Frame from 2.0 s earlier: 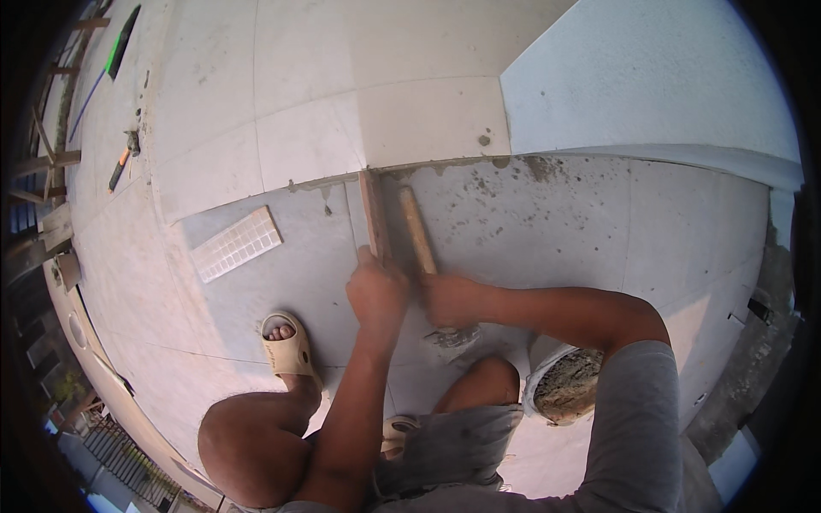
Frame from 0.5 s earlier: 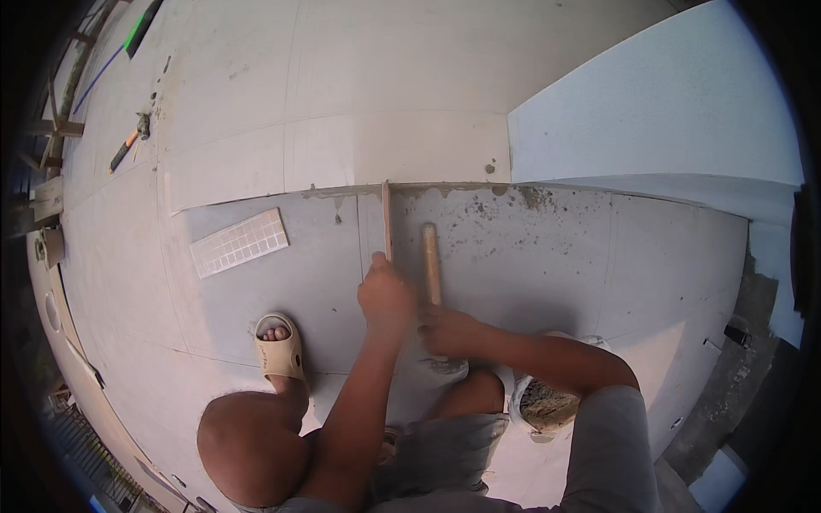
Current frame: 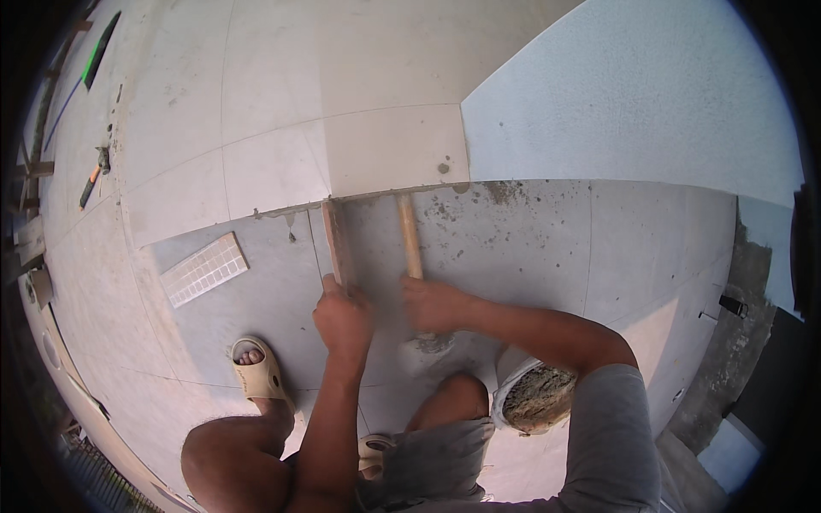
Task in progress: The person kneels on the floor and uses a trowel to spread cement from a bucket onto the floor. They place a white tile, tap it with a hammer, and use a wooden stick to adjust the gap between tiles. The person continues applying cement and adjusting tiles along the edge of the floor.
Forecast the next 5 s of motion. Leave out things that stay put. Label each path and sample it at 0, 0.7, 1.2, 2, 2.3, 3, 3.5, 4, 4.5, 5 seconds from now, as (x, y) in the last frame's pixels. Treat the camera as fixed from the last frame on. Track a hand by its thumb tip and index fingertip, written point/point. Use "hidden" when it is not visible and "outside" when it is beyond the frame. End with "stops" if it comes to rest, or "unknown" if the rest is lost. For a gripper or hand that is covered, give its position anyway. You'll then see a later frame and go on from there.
wooden-handled mallet: (416, 272) (401, 281) (381, 279) (384, 288) stops
flat brown stick-like strip: (336, 256) (340, 256) (331, 251) (317, 243) (333, 255) stops
metal cement trowel: hidden hidden hidden (538, 418) (530, 422) (575, 267) (534, 254) (524, 226) (495, 216) (520, 210)
left hand: (352, 286)/(341, 290) (353, 285)/(342, 289) (348, 283)/(336, 283) (327, 249)/(311, 241) (335, 253)/(318, 246) (347, 270)/(333, 271) (348, 275)/(338, 275) stops
right hand: (422, 323)/(423, 321) (410, 326)/(412, 324) (396, 303)/(381, 283) (554, 427)/(549, 425) (535, 382)/(527, 377) (576, 322)/(589, 298) (537, 258)/(526, 267) (524, 263)/(534, 248) (507, 247)/(513, 235) (524, 228)/(530, 219)

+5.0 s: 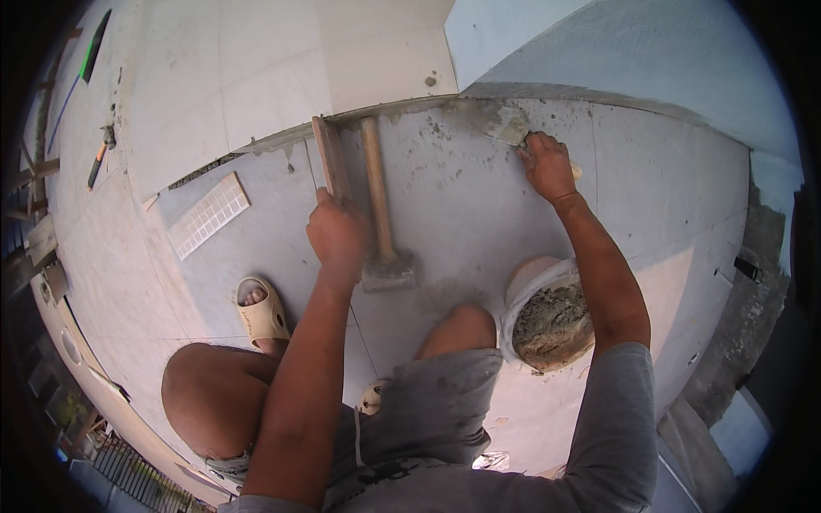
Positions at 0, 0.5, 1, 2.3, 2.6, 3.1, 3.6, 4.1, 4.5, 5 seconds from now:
flat brown stick-like strip: (333, 180) (329, 182) (338, 192) (350, 178) (350, 175) (356, 166) (360, 188) (364, 188) (360, 188) (349, 178)
metal cement trowel: (518, 135) (624, 284) (596, 346) (555, 405) (568, 395) (582, 354) (507, 310) (503, 266) (495, 261) (506, 323)
left hand: (347, 201)/(333, 203) (338, 200)/(331, 203) (351, 212)/(340, 213) (364, 200)/(352, 195) (364, 198)/(353, 193) (370, 196)/(360, 191) (370, 211)/(360, 212) (372, 218)/(360, 213) (368, 215)/(359, 214) (357, 201)/(351, 205)
right hand: (524, 154)/(529, 144) (605, 304)/(616, 291) (583, 375)/(587, 380) (560, 419)/(553, 427) (564, 418)/(558, 424) (580, 375)/(576, 384) (510, 341)/(510, 344) (519, 298)/(525, 309) (508, 299)/(515, 309) (508, 356)/(505, 364)

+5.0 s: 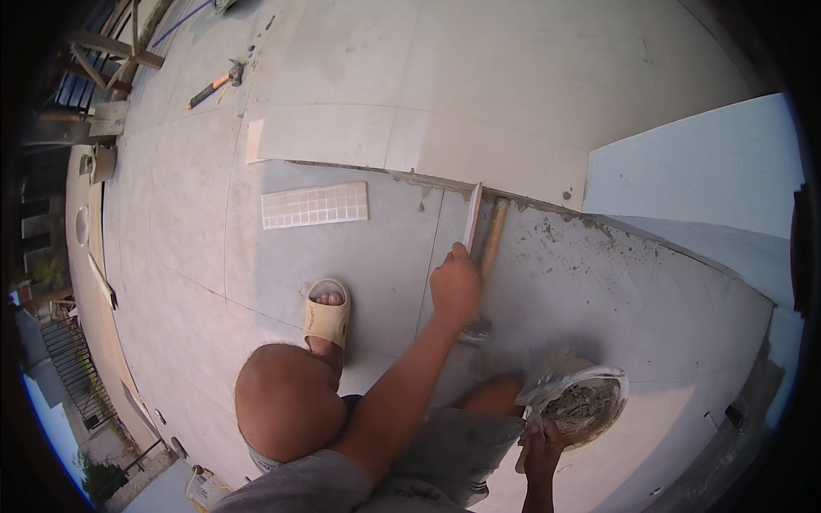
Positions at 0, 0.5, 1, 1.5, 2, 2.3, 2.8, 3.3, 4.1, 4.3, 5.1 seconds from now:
flat brown stick-like strip: (468, 239) (467, 235) (462, 234) (459, 231) (458, 233) (457, 231) (457, 231) (457, 231) (455, 238) (450, 237) (441, 235)
metal cement trowel: (541, 400) (496, 417) (484, 406) (483, 407) (478, 403) (477, 403) (476, 403) (479, 402) (573, 454) (562, 452) (541, 448)
left hand: (466, 260)/(460, 260) (466, 259)/(459, 252) (466, 257)/(455, 250) (460, 255)/(453, 248) stops
right hand: (534, 426)/(527, 432) (489, 439)/(486, 446) (484, 431)/(480, 435) (484, 432)/(478, 437) (478, 430)/(475, 434) (477, 429)/(475, 432) (477, 429)/(474, 433) (479, 430)/(477, 432) (576, 467)/(560, 475) (563, 468)/(549, 476) (528, 455)/(541, 450)

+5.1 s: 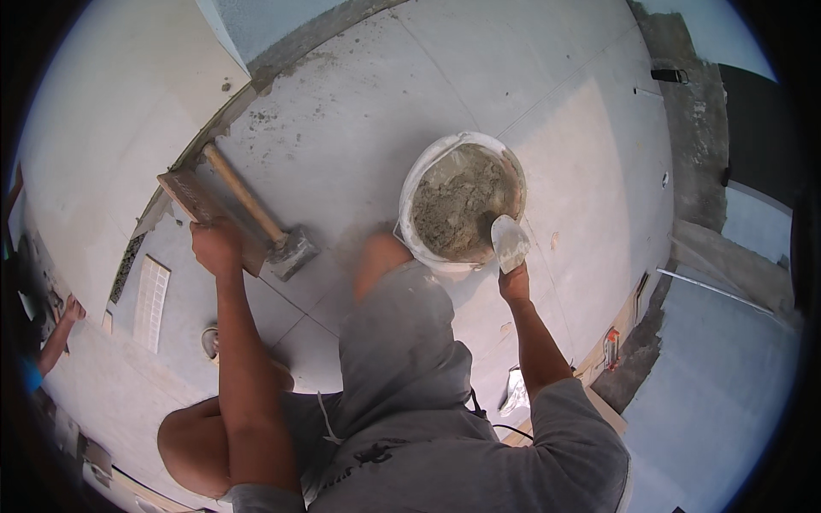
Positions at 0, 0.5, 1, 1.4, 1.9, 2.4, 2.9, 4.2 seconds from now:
flat brown stick-like strip: (212, 221) (214, 208) (218, 205) (216, 204) (218, 200) (216, 201) (218, 205) (229, 221)
metal cement trowel: (511, 251) (575, 194) (334, 95) (314, 113) (346, 38) (340, 50) (310, 96) (401, 46)
left hand: (216, 219)/(204, 223) (222, 216)/(218, 223) (229, 216)/(227, 220) (229, 214)/(228, 220) (231, 213)/(229, 218) (235, 214)/(230, 220) (234, 217)/(230, 224) (242, 231)/(236, 237)
right hand: (506, 268)/(512, 253) (545, 211)/(553, 201) (362, 105)/(356, 86) (339, 96)/(342, 76) (357, 61)/(368, 45) (375, 71)/(387, 56) (345, 103)/(355, 84) (396, 54)/(405, 43)

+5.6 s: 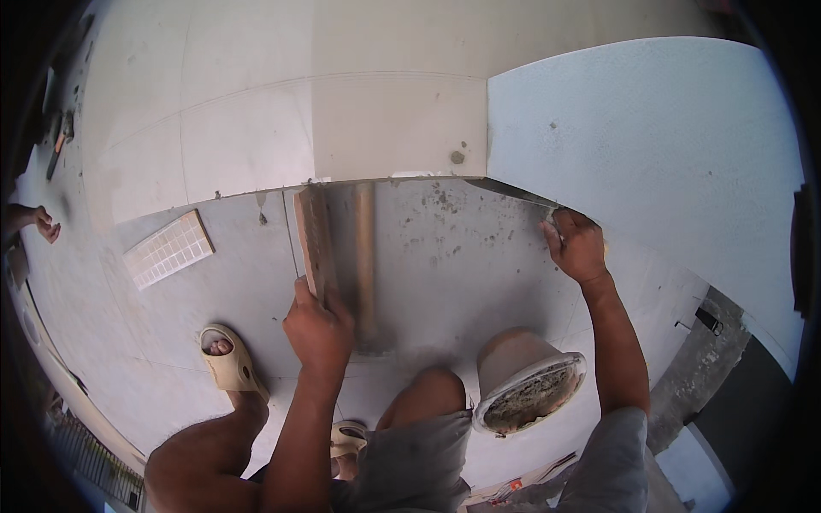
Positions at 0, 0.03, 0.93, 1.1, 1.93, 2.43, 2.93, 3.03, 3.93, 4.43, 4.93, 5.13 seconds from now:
flat brown stick-like strip: (317, 264) (317, 264) (317, 261) (317, 261) (316, 246) (306, 267) (389, 273) (388, 265) (387, 251) (377, 277) (303, 262) (303, 257)
metal cement trowel: (539, 205) (543, 205) (577, 216) (606, 235) (566, 439) (559, 424) (557, 421) (557, 421) (552, 423) (559, 419) (538, 412) (535, 415)
left hand: (328, 291)/(315, 287) (328, 291)/(315, 288) (326, 288)/(316, 287) (326, 287)/(315, 285) (323, 259)/(308, 252) (310, 274)/(289, 259) (396, 279)/(372, 262) (396, 270)/(372, 251) (394, 255)/(369, 237) (381, 285)/(355, 265) (298, 265)/(280, 247) (299, 260)/(278, 241)
right hand: (548, 222)/(558, 217) (550, 224)/(561, 220) (581, 238)/(589, 239) (598, 265)/(605, 268) (544, 454)/(536, 457) (535, 442)/(527, 441) (534, 441)/(524, 438) (533, 441)/(523, 438) (529, 443)/(519, 440) (534, 442)/(524, 440) (522, 442)/(528, 437) (520, 446)/(527, 440)

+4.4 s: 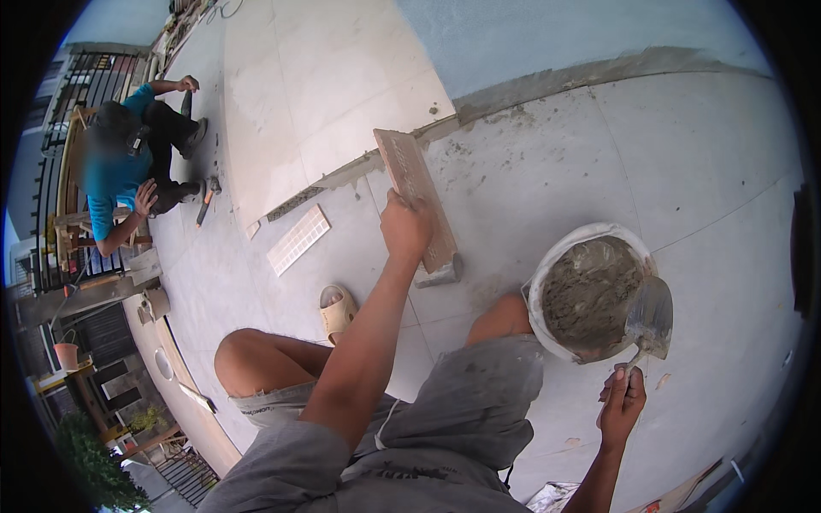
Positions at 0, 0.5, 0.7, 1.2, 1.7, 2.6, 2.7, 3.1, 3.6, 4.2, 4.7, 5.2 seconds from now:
wooden-handled mallet: (439, 272) (439, 272) (439, 272) (439, 272) (439, 272) (432, 224) (453, 227) (492, 290) (496, 282) (504, 268) (515, 273) (502, 302)
flat brown stick-like strip: (416, 200) (379, 214) (380, 213) (378, 213) (386, 214) (389, 211) (388, 211) (392, 207) (392, 206) (394, 199) (398, 193) (417, 199)
metal cement trowel: (647, 335) (627, 340) (626, 345) (627, 348) (626, 344) hidden hidden hidden hidden hidden hidden hidden
left hand: (415, 201)/(402, 198) (374, 212)/(365, 209) (375, 211)/(364, 208) (376, 213)/(365, 211) (387, 211)/(375, 212) (391, 214)/(381, 216) (392, 213)/(383, 215) (397, 211)/(389, 213) (398, 211)/(389, 213) (403, 212)/(397, 210) (404, 210)/(399, 204) (425, 202)/(413, 201)
right hand: (622, 370)/(613, 373) (616, 382)/(624, 377) (614, 390)/(624, 382) (615, 395)/(630, 379) (619, 374)/(634, 356) (432, 250)/(430, 246) (440, 255)/(441, 252) (456, 299)/(460, 300) (464, 293)/(466, 294) (479, 286)/(481, 287) (473, 288)/(478, 276) (475, 324)/(474, 316)

